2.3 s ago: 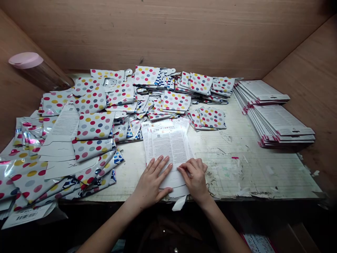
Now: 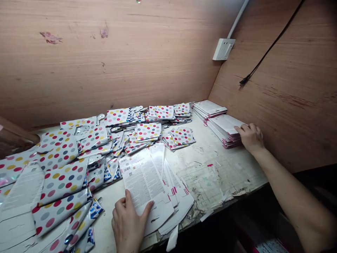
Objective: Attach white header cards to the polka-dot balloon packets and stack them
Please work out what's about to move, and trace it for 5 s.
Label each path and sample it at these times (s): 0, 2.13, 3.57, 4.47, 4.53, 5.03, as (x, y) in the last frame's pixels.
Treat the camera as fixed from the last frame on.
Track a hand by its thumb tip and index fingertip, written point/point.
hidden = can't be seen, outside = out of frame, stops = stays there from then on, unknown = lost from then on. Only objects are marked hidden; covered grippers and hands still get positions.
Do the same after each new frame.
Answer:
white printed card sleeve: (145, 188) (97, 224) (129, 210) (131, 202) (122, 201) (123, 206)
polka-dot balloon packet: (182, 136) (181, 136) (170, 249) (156, 241) (155, 240) (164, 233)
left hand: (146, 198)/(125, 190) outside/(114, 188) (99, 226)/(131, 186) (113, 205)/(138, 179) (104, 207)/(129, 178) (100, 216)/(129, 180)
right hand: (237, 128)/(234, 129) (185, 150)/(178, 143) (171, 230)/(149, 219) (151, 220)/(142, 215) (155, 222)/(144, 211) (168, 219)/(155, 208)

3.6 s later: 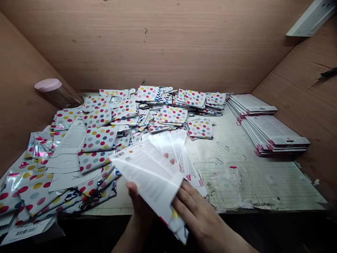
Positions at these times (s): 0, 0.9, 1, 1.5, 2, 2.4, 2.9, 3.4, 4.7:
white printed card sleeve: (150, 179) (157, 175) (151, 171) (152, 176) (172, 183) (172, 167) (172, 171) stops
polka-dot balloon packet: (178, 223) (165, 212) (165, 211) (174, 209) hidden hidden hidden hidden hidden
left hand: (127, 182)/(152, 159) (138, 170)/(159, 155) (131, 169)/(152, 152) (128, 175)/(152, 154) (149, 175)/(162, 160) (167, 172)/(152, 156) (178, 210)/(177, 180) stops
right hand: (185, 211)/(168, 193) (167, 195)/(159, 187) (172, 197)/(162, 185) (184, 200)/(174, 186) (173, 199)/(162, 179) (198, 181)/(193, 173) (188, 180)/(185, 181) (187, 181)/(187, 181) (193, 203)/(190, 206)

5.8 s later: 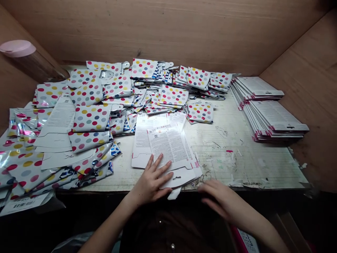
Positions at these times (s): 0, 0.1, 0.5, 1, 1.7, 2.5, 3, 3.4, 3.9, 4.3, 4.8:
white printed card sleeve: (171, 155) (170, 154) (171, 149) (205, 148) (277, 112) (284, 116) stops
white printed card sleeve: (142, 143) (142, 143) (142, 143) (149, 145) (146, 146) (149, 163) (137, 163) (128, 162) (143, 154) (156, 167) (171, 153)
polka-dot balloon packet: (201, 112) (201, 112) (201, 112) (201, 112) (201, 112) (201, 112) (201, 112) (203, 112) (183, 171) hidden hidden
left hand: (170, 188)/(174, 173) (167, 185)/(173, 176) (162, 167)/(155, 161) (160, 160)/(159, 159) (141, 151)/(133, 147) unknown
right hand: (205, 196)/(197, 194) (192, 186)/(185, 181) (182, 169)/(176, 164) (226, 161)/(228, 148) (280, 120)/(282, 116) (187, 168)/(179, 171) (204, 134)/(198, 126) (210, 125)/(201, 115) (185, 173)/(174, 159) unknown

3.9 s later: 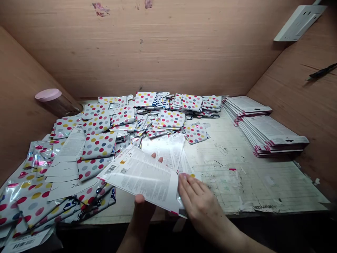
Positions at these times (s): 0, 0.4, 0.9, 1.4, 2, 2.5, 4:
white printed card sleeve: (145, 179) (157, 193) (173, 177) (173, 177) (172, 178) (172, 177) (166, 180)
left hand: (129, 194)/(151, 158) (133, 196)/(164, 167) (168, 185)/(169, 173) (173, 215)/(176, 188) (173, 215)/(174, 186) (173, 215)/(174, 186) (160, 225)/(167, 217)

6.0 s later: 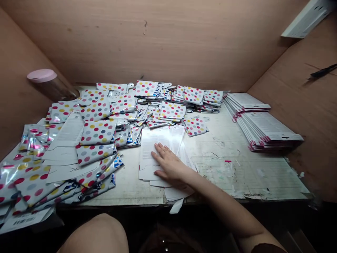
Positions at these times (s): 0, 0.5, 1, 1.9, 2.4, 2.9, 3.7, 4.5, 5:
white printed card sleeve: (154, 158) (165, 179) (165, 179) (149, 171) (141, 170) (141, 164) (143, 155) (145, 160) (162, 169)
polka-dot balloon packet: (195, 126) (195, 126) (195, 126) (195, 126) (195, 126) (195, 126) (182, 173) (176, 182) hidden
right hand: (155, 175)/(151, 154) (177, 219)/(163, 181) (188, 199)/(173, 187) (182, 175)/(175, 165) (177, 181)/(163, 175) (181, 174)/(172, 176) (197, 177)/(183, 164) (181, 202)/(164, 180) (162, 197)/(156, 180)

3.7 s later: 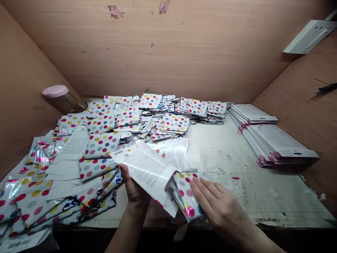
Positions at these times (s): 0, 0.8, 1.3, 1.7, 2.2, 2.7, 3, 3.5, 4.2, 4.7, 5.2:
white printed card sleeve: (147, 174) (149, 180) (166, 189) (172, 176) (169, 176) stops
polka-dot balloon packet: (189, 195) (182, 206) hidden hidden hidden hidden hidden hidden hidden hidden hidden
left hand: (120, 164)/(140, 149) (126, 169)/(151, 154) (146, 171)/(169, 165) (155, 160)/(145, 147) (182, 206)/(178, 178) (177, 203)/(178, 178) (175, 201)/(178, 179) (181, 200)/(179, 179) unknown
right hand: (205, 200)/(189, 185) (187, 230)/(169, 203) (166, 220)/(160, 200) (198, 200)/(193, 200) (190, 184)/(192, 176) (195, 180)/(191, 172) (189, 180)/(186, 179) (186, 177)/(186, 180) stops

